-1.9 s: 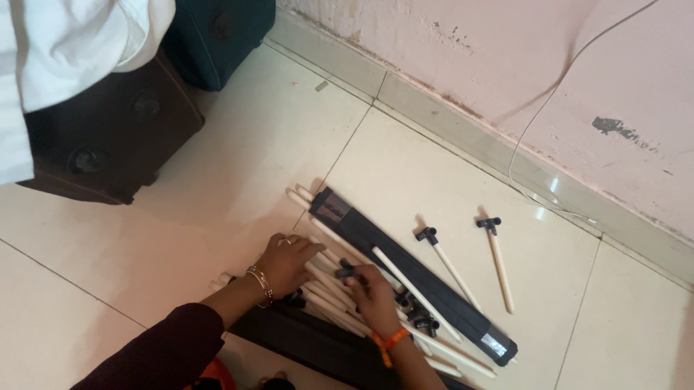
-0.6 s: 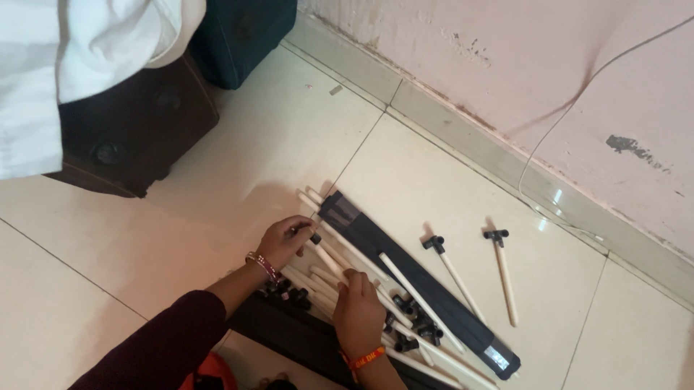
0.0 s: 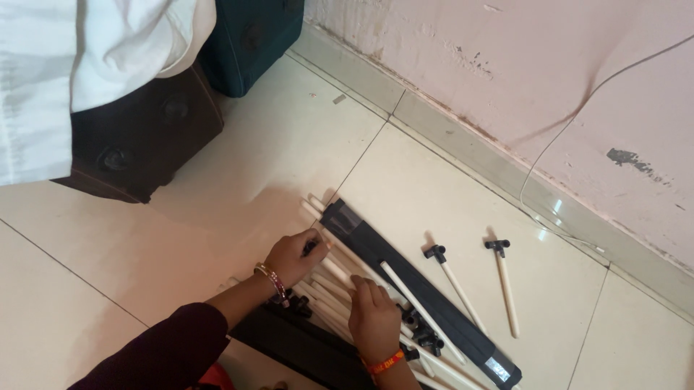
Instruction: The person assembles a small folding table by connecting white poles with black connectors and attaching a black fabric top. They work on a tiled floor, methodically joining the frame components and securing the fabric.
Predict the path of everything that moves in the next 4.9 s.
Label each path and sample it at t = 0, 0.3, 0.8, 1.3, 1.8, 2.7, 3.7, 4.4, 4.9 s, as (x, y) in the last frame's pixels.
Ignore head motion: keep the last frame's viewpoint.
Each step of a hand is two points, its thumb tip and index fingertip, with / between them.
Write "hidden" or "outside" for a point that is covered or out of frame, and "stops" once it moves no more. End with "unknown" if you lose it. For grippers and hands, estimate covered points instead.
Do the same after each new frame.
black plastic connector: (310, 248) (326, 249) (359, 279) (272, 189) (273, 180) (343, 249) (307, 234) stops
short white pole: (337, 272) (344, 277) (364, 300) (282, 246) (294, 217) (326, 256) (259, 212) stops
black plastic connector: hidden hidden hidden hidden hidden (364, 294) (354, 307) (374, 301) (412, 297)
left hand: (329, 246)/(318, 253) (337, 250)/(329, 249) (367, 288)/(369, 269) (285, 192)/(280, 189) (283, 178)/(284, 182) (352, 260)/(352, 250) (292, 230)/(307, 219) (311, 270)/(318, 270) (308, 271)/(318, 265)
right hand: (354, 290)/(353, 278) (353, 293)/(350, 282) (361, 291)/(350, 282) (358, 298)/(357, 286) (347, 314)/(344, 297) (377, 291)/(368, 290) (343, 308)/(351, 300) (387, 296)/(378, 286) (424, 288)/(414, 284)

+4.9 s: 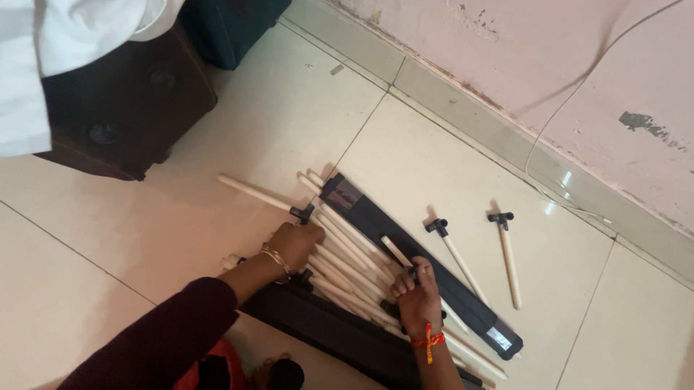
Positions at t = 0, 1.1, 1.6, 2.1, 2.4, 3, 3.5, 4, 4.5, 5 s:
short white pole: (256, 193) (256, 193) (256, 193) (256, 193) (256, 193) (256, 193) (262, 170) (268, 168) stops
black plastic connector: (412, 275) (423, 282) (405, 272) (353, 266) (317, 237) (298, 228) (297, 227) (297, 227) (282, 206) (289, 222)
short white pole: (345, 268) (367, 263) (358, 252) (310, 234) (272, 211) (255, 203) (249, 199) (249, 199) (242, 204) (235, 209)
left hand: (307, 251)/(316, 244) (323, 246)/(330, 244) (321, 229)/(327, 231) (276, 220)/(284, 215) (236, 200)/(245, 194) (224, 195)/(227, 179) (258, 213)/(281, 206) (277, 216)/(280, 210) (277, 200)/(276, 190) (270, 221)/(283, 203)
right hand: (424, 266)/(414, 262) (418, 277)/(418, 275) (407, 264)/(401, 273) (361, 272)/(361, 253) (358, 276)/(353, 265) (352, 278)/(349, 273) (345, 281)/(347, 274) stops

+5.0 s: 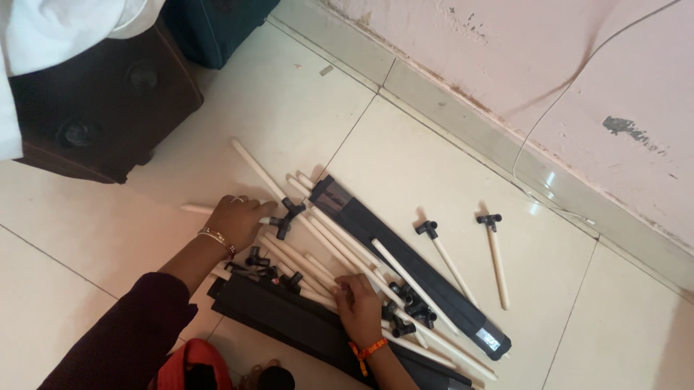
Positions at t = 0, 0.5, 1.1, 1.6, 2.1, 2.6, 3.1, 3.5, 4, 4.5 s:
black plastic connector: (293, 208) (293, 208) (293, 208) (293, 208) (293, 208) (293, 208) (293, 208) (293, 208) (291, 218) (316, 199)
black plastic connector: (280, 226) (279, 231) (279, 233) (331, 254) (373, 313) (375, 323) (374, 319) (378, 319) (416, 378) (402, 384)
short white pole: (224, 213) (222, 215) (221, 217) hidden hidden hidden hidden hidden (399, 332) hidden
long white pole: (415, 286) (416, 285) (396, 272) (389, 290) (457, 282) (450, 280) (463, 277) (457, 262) (412, 269) (381, 280)
left hand: (261, 225)/(273, 207) (260, 233)/(270, 221) (257, 234)/(270, 224) (312, 254)/(332, 248) (367, 310)/(367, 312) (378, 327)/(369, 320) (387, 323)/(386, 315) (386, 335)/(386, 311) (278, 218)/(295, 208) (322, 209)/(319, 187)
right hand: (337, 286)/(339, 281) (385, 270)/(386, 258) (380, 259)/(373, 242) (415, 246)/(400, 246) (506, 274)/(497, 257) (497, 267)/(479, 259) (509, 267)/(491, 260) (503, 244)/(481, 241) (427, 242)/(404, 218) (382, 253)/(378, 217)

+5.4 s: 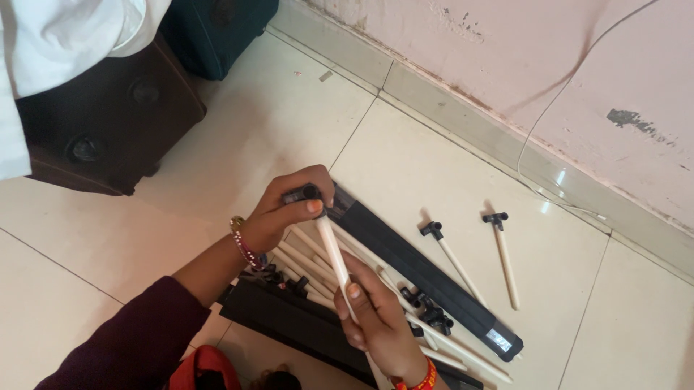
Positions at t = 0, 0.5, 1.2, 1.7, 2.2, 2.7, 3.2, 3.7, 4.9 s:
black plastic connector: (305, 196) (312, 196) (321, 193) (324, 166) (326, 188) (333, 191) (344, 193) (352, 195) (339, 270)
long white pole: (350, 297) (361, 300) (385, 294) (388, 291) (349, 302) (351, 301) (358, 299) (364, 307) (402, 197)
left hand: (319, 205)/(324, 208) (328, 205)/(331, 210) (334, 197)/(337, 199) (319, 176)/(342, 148) (322, 198)/(350, 186) (337, 198)/(357, 190) (331, 183)/(359, 187) (342, 185)/(369, 187) (364, 267)/(373, 244)
right hand: (351, 284)/(338, 254) (360, 279)/(336, 263) (389, 270)/(355, 253) (395, 263)/(361, 245) (351, 275)/(323, 263) (351, 282)/(327, 267) (355, 285)/(337, 277) (367, 284)/(340, 294) (433, 193)/(413, 184)

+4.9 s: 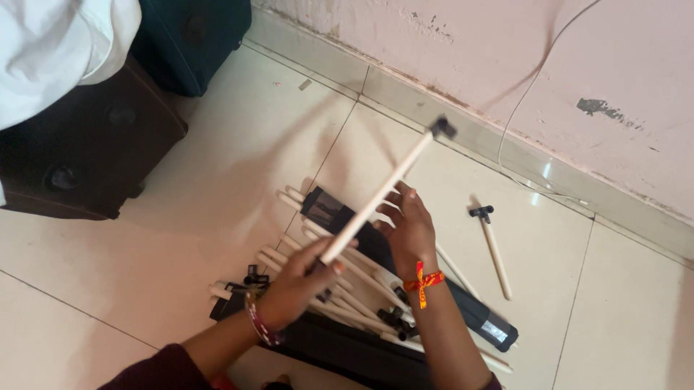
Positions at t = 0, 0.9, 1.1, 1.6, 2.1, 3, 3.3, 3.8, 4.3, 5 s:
black plastic connector: (319, 273) (277, 196) (280, 198) (277, 192) (291, 194) (280, 185) (274, 179) (262, 177) (288, 193) (231, 181)
short white pole: (338, 292) hidden hidden (290, 211) (297, 213) (295, 215) (293, 211) (289, 210) (304, 219) (272, 207)
black plastic connector: (442, 128) (365, 48) (369, 50) (369, 48) (388, 50) (383, 48) (376, 45) (365, 35) (383, 42) (298, 50)
short white pole: hidden (345, 81) (347, 82) (364, 86) (372, 85) (369, 84) (367, 83) (363, 78) (374, 83) (332, 82)
long white pole: (378, 198) (316, 114) (320, 116) (317, 112) (335, 112) (329, 113) (322, 110) (310, 102) (332, 105) (261, 115)
white pole with black connector: (451, 264) (451, 264) (451, 264) (451, 264) (451, 264) (451, 264) (451, 264) (452, 275) (493, 276) (472, 320)
left hand: (346, 268)/(354, 246) (280, 171)/(281, 152) (281, 174)/(282, 153) (274, 163)/(283, 151) (290, 161)/(295, 149) (289, 181)/(287, 152) (289, 179)/(281, 149) (291, 179)/(270, 142) (302, 188)/(294, 148) (236, 185)/(228, 146)
right hand: (410, 193)/(392, 185) (429, 259)/(430, 252) (428, 259)/(429, 252) (429, 260)/(429, 253) (427, 260)/(428, 255) (430, 260)/(430, 256) (431, 259)/(432, 256) (430, 262)/(440, 248) (485, 278)/(476, 264) (456, 320)/(457, 306)

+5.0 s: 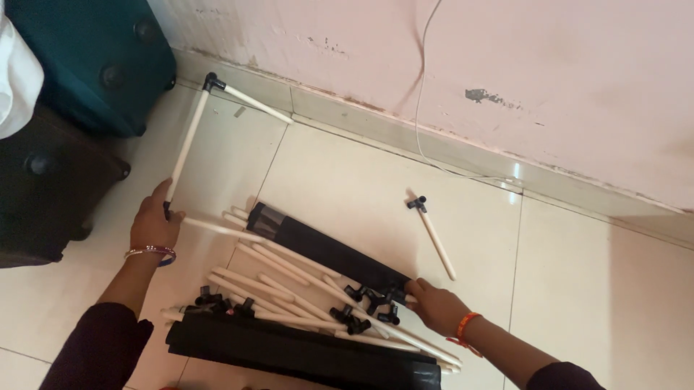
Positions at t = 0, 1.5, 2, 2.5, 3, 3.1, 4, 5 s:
black plastic connector: (168, 210) (188, 226) stops
short white pole: (220, 229) (239, 232) stops
black plastic connector: (213, 82) (219, 112) stops
long white pole: (189, 145) (204, 168) stops
white pole with black connector: (418, 300) (419, 287) (427, 291) (460, 270) (449, 260) (446, 259) (450, 277) (501, 310)
long white pole: (396, 330) (396, 330) (402, 324) (396, 292) (405, 241) (400, 235) (401, 244) (470, 236)
left hand: (182, 213)/(168, 178) (365, 325)/(372, 319) (395, 335)/(396, 323) (362, 281)/(377, 280) (368, 229)/(391, 227) (366, 225)/(389, 223) (389, 246)/(408, 235) (425, 227)/(403, 188)
right hand: (409, 304)/(410, 291) (421, 284)/(414, 274) (435, 288)/(431, 281) (497, 268)/(464, 268) (478, 256)/(467, 264) (481, 255)/(471, 263) (485, 259)/(474, 280) (501, 276)/(497, 244)

